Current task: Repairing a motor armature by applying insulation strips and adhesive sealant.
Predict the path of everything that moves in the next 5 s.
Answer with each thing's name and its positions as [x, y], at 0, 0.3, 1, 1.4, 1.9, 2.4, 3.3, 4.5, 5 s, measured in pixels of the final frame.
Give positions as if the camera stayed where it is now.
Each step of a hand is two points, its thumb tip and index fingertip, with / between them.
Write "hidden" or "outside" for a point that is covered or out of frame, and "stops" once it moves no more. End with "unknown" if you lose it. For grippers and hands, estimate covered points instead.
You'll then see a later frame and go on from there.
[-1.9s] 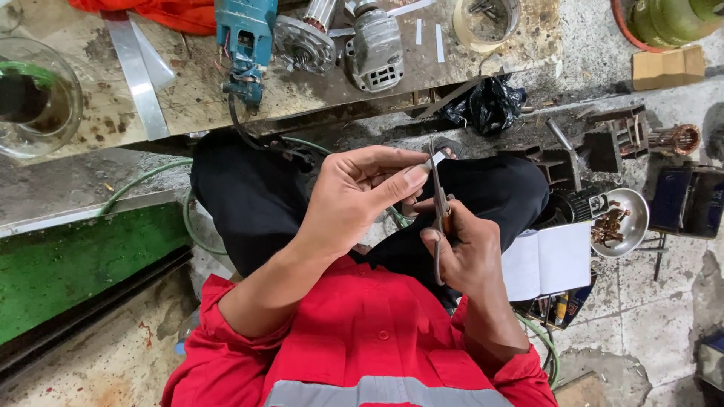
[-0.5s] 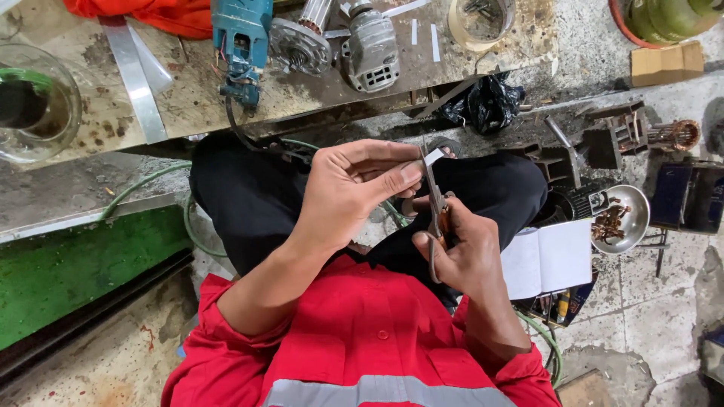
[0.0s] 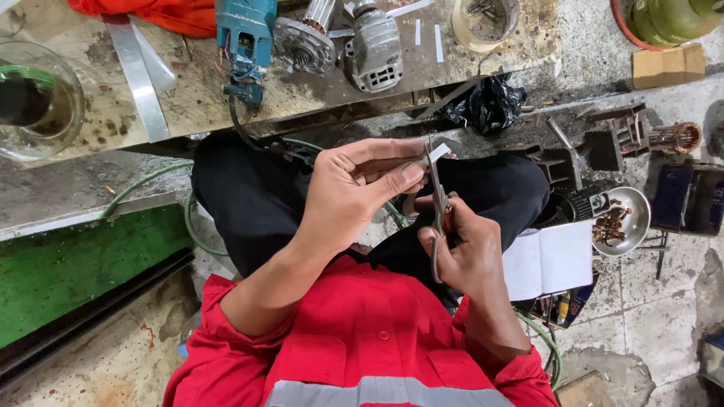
long white insulation strip: [434, 156] [435, 156] [441, 155] [440, 153] [438, 150] [439, 149] [440, 152] [447, 151] [449, 150]
right hand: [418, 224]/[427, 224] [420, 225]/[428, 221] [425, 222]/[422, 214] [424, 225]/[420, 213] [418, 221]/[426, 224] [420, 219]/[427, 223] [421, 227]/[416, 211] [423, 220]/[415, 210] [421, 224]/[422, 221]

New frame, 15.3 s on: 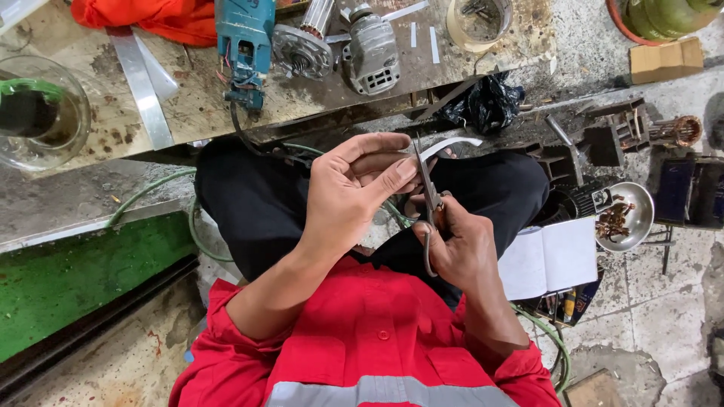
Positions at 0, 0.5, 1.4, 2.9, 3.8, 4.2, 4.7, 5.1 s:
metal scissors with orange grips: [431, 199] [431, 197] [431, 197] [506, 30] stops
long white insulation strip: [446, 142] [444, 147] [440, 147] [454, 65] [409, 51] stops
motor armature with gear and flange: [308, 40] [308, 40] [308, 40] [318, 23] [334, 123] [365, 181] [405, 205] [404, 208]
small white glue bottle: hidden hidden hidden hidden outside [501, 64] [523, 175] [509, 186]
left hand: [415, 164]/[407, 142] [412, 162]/[405, 139] [412, 161]/[405, 138] [326, 3]/outside [341, 101]/[349, 72] [374, 148]/[397, 113] [412, 175]/[427, 151] [412, 179]/[429, 157]
right hand: [413, 223]/[424, 224] [410, 218]/[427, 211] [411, 218]/[423, 220] [446, 75]/[456, 61] outside [507, 72]/[504, 59] [535, 181]/[527, 170] [507, 190]/[519, 175]

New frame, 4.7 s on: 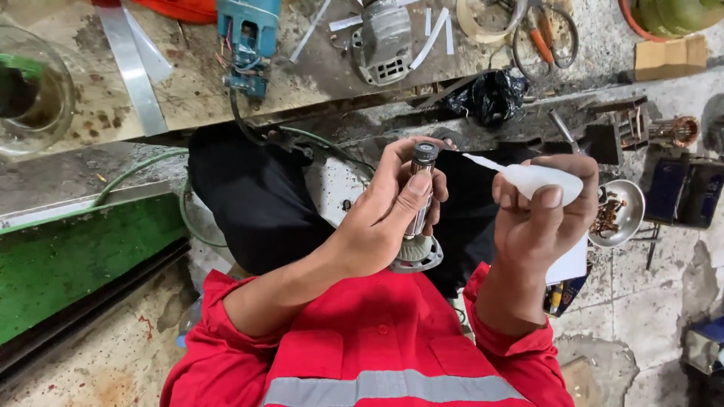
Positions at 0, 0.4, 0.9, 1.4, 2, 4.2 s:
motor armature with gear and flange: [419, 213] [417, 216] [414, 213] [413, 213] [413, 211] [367, 205]
small white glue bottle: [539, 182] [522, 192] [515, 192] [516, 194] [513, 192] hidden
left hand: [425, 179]/[440, 151] [423, 181]/[441, 157] [421, 179]/[440, 158] [422, 180]/[439, 159] [423, 178]/[436, 158] [362, 166]/[377, 147]
right hand: [552, 191]/[541, 176] [521, 197]/[532, 180] [506, 196]/[523, 178] [501, 196]/[528, 176] [497, 193]/[522, 171] outside

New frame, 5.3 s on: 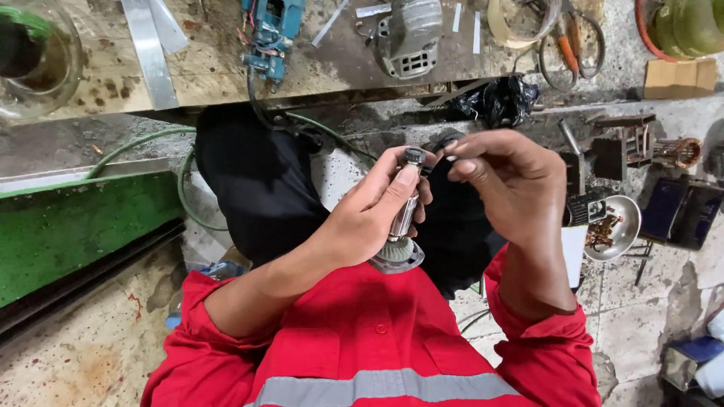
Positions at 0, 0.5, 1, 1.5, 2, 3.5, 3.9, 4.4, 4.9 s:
long white insulation strip: [452, 158] [443, 169] [474, 178] [475, 176] [474, 174] [476, 177] [478, 181] stops
motor armature with gear and flange: [403, 215] [406, 222] [409, 223] [410, 222] [412, 218] [416, 208] stops
left hand: [413, 172]/[435, 162] [421, 182]/[431, 169] [427, 183]/[436, 172] stops
right hand: [457, 162]/[462, 155] [447, 173]/[450, 163] [445, 174]/[447, 164] [443, 171]/[448, 164] [442, 168]/[448, 161] [439, 168]/[445, 164] [441, 170]/[447, 167] stops

